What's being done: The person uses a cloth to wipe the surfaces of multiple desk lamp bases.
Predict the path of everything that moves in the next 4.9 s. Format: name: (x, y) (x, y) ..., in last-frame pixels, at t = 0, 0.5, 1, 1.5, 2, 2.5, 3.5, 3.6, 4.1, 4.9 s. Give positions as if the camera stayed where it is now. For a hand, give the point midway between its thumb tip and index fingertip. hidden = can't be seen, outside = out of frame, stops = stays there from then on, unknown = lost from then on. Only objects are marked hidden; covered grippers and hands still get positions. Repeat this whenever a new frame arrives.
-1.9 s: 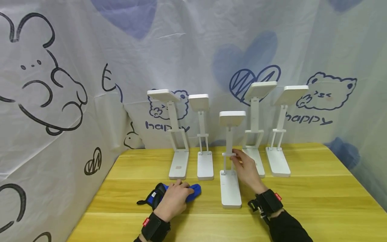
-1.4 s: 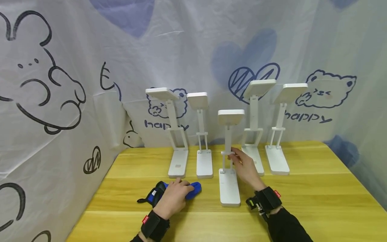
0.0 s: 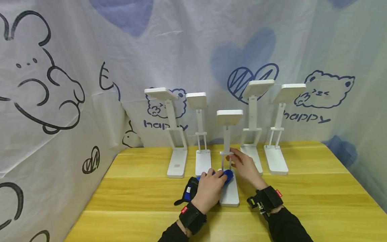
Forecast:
blue and black cloth: (195, 187) (198, 187) (198, 185) (198, 184) (190, 182) (194, 185) (201, 182) (202, 182) (194, 181) (194, 184)
left hand: (221, 177) (225, 179) (227, 182) (224, 194) (216, 186) (221, 179) (230, 188) (229, 190) (218, 192) (221, 178)

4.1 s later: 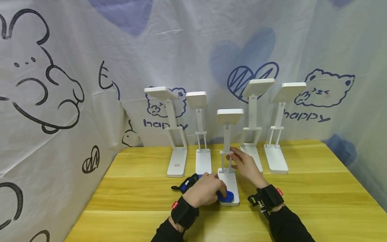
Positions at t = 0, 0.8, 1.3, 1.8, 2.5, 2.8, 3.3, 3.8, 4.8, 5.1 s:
left hand: (218, 191) (221, 177) (228, 180) (228, 195) (217, 184) (219, 179) (223, 176) (229, 181) (216, 187) (216, 180)

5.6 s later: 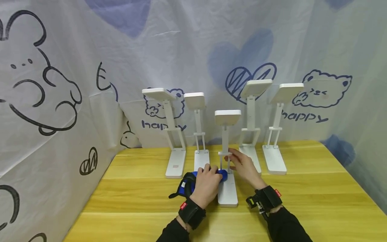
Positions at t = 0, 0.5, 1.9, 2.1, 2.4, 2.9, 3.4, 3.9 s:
blue and black cloth: (192, 182) (199, 180) (189, 184) (189, 187) (189, 187) (194, 185) (201, 180) (200, 184)
left hand: (218, 176) (228, 181) (216, 188) (215, 183) (216, 180) (220, 178) (228, 184) (227, 194)

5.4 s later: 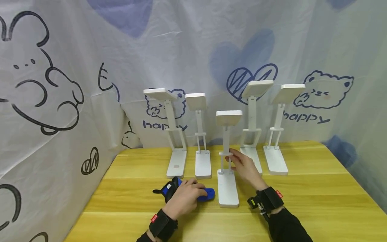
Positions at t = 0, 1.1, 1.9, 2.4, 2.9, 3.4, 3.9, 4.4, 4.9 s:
white folding desk lamp: (226, 153) (226, 153) (226, 153) (226, 152) (226, 148) (226, 143) (226, 137) (225, 133) (225, 132)
right hand: (226, 151) (222, 178) (216, 193) (217, 192) (217, 185) (217, 179) (217, 171) (218, 166) (219, 164)

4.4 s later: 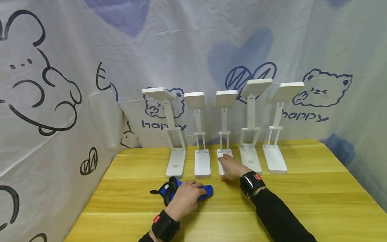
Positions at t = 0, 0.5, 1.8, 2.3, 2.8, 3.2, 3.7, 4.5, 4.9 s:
white folding desk lamp: (251, 128) (251, 128) (251, 128) (251, 128) (252, 129) (253, 133) (253, 138) (254, 144) (254, 145)
right hand: (218, 165) (218, 163) (251, 136) (253, 129) (252, 128) (252, 132) (253, 138) (252, 144) (253, 144)

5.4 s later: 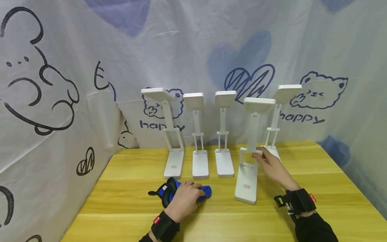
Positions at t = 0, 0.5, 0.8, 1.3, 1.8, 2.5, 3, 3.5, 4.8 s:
blue and black cloth: (172, 187) (172, 187) (172, 187) (173, 187) (172, 186) (182, 185) (198, 184) (205, 183) (211, 186)
white folding desk lamp: (251, 149) (251, 150) (251, 153) (250, 158) (248, 164) (242, 164) stops
left hand: (201, 192) (199, 191) (199, 191) (199, 191) (199, 191) (207, 187) (225, 187) (234, 186) (232, 205)
right hand: (249, 152) (251, 160) (251, 162) (250, 168) (247, 171) (243, 172) stops

